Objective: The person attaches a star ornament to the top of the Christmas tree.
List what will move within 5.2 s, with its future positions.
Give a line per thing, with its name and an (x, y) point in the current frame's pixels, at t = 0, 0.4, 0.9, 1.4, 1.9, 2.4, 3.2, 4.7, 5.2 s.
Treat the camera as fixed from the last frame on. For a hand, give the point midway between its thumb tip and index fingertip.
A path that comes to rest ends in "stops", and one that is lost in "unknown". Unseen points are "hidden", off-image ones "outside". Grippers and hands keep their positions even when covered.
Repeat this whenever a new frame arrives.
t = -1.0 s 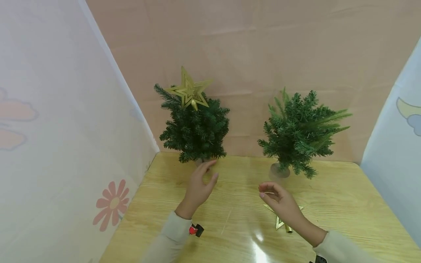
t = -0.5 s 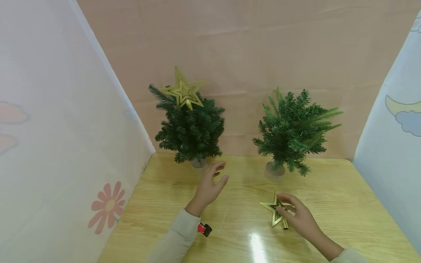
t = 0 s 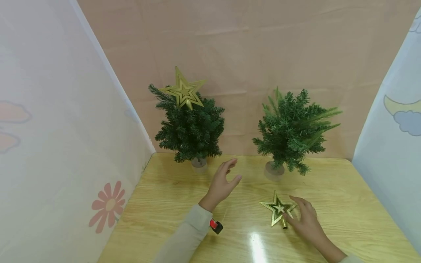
gold star tree topper: (278, 208) (278, 208) (278, 208) (278, 208) (278, 209) (276, 209) (280, 212) (286, 193) (289, 177)
left hand: (243, 168) (250, 164) (257, 157) (264, 152) (267, 149) (266, 148) stops
right hand: (291, 208) (292, 211) (294, 212) (295, 214) (291, 217) (288, 217) (291, 216) (301, 204) (302, 188)

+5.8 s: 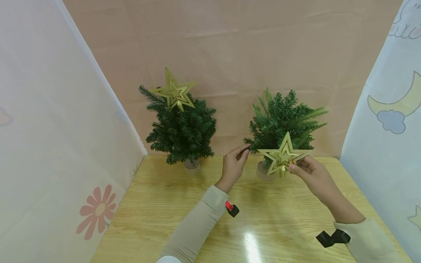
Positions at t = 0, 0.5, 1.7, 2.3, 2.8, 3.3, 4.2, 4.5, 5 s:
gold star tree topper: (284, 156) (285, 145) (290, 130) (295, 113) (301, 92) (304, 79) (297, 80) (297, 83) (295, 87)
right hand: (295, 167) (296, 156) (301, 139) (306, 120) (312, 98) (314, 85) (309, 86) (309, 89) (307, 93)

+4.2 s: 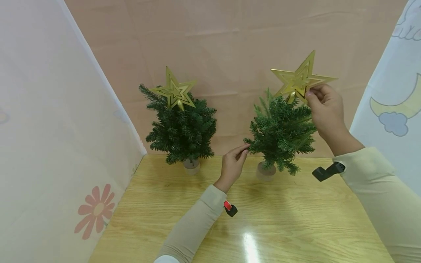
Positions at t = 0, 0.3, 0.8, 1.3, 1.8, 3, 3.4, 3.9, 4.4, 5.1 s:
gold star tree topper: (299, 80) (299, 84) (297, 88) (296, 89) (296, 90) (296, 88) (294, 89) stops
right hand: (311, 87) (311, 89) (309, 94) (308, 95) (308, 97) (310, 96) (308, 96) (308, 92) (311, 91) (307, 91)

